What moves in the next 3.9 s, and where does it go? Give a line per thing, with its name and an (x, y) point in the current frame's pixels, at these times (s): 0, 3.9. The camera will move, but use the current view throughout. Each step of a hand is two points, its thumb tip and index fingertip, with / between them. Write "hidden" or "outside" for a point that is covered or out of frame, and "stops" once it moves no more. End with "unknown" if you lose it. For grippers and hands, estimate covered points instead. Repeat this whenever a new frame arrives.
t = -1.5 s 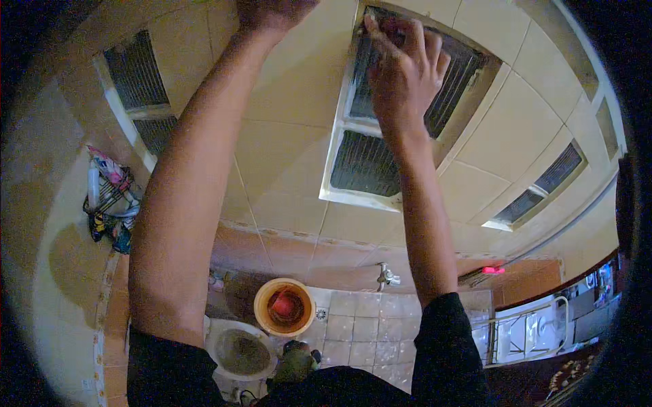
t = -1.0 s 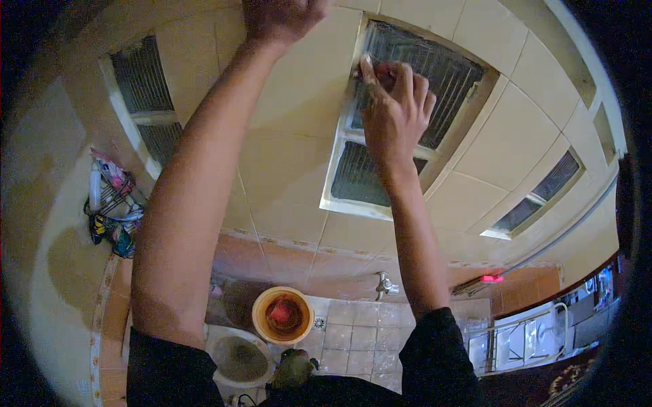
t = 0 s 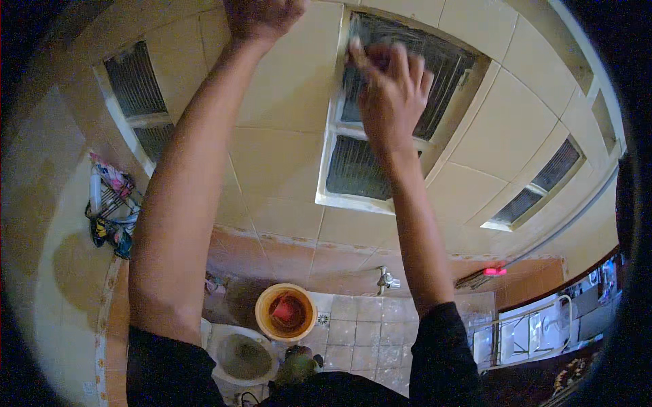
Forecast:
brown folded sandpaper: (378, 54) (351, 237)
right hand: (378, 73)/(354, 45) (350, 243)/(348, 230)

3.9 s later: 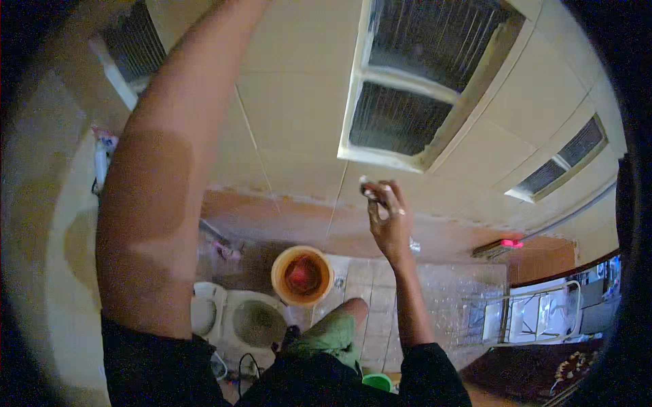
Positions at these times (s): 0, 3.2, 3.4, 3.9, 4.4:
brown folded sandpaper: (371, 191) (384, 59) (397, 28) outside outside
right hand: (370, 198)/(368, 184) (372, 63)/(358, 44) (382, 36)/(365, 18) (390, 12)/outside (417, 10)/outside

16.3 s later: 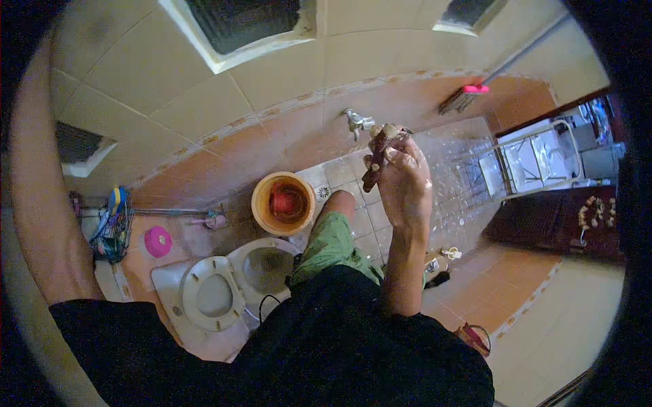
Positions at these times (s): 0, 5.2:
brown folded sandpaper: (380, 155) (363, 207)
right hand: (392, 147)/(385, 135) (369, 191)/(354, 170)

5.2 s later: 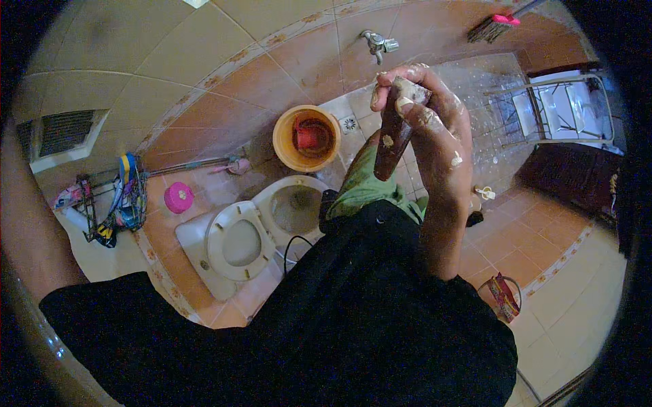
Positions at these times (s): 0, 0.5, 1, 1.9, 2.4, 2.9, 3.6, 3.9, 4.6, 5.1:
brown folded sandpaper: (397, 124) (481, 142) (453, 210) (378, 95) (376, 86) stops
right hand: (403, 102)/(380, 77) (488, 127)/(483, 107) (449, 186)/(450, 189) (378, 83)/(375, 84) (379, 74)/(377, 75) stops

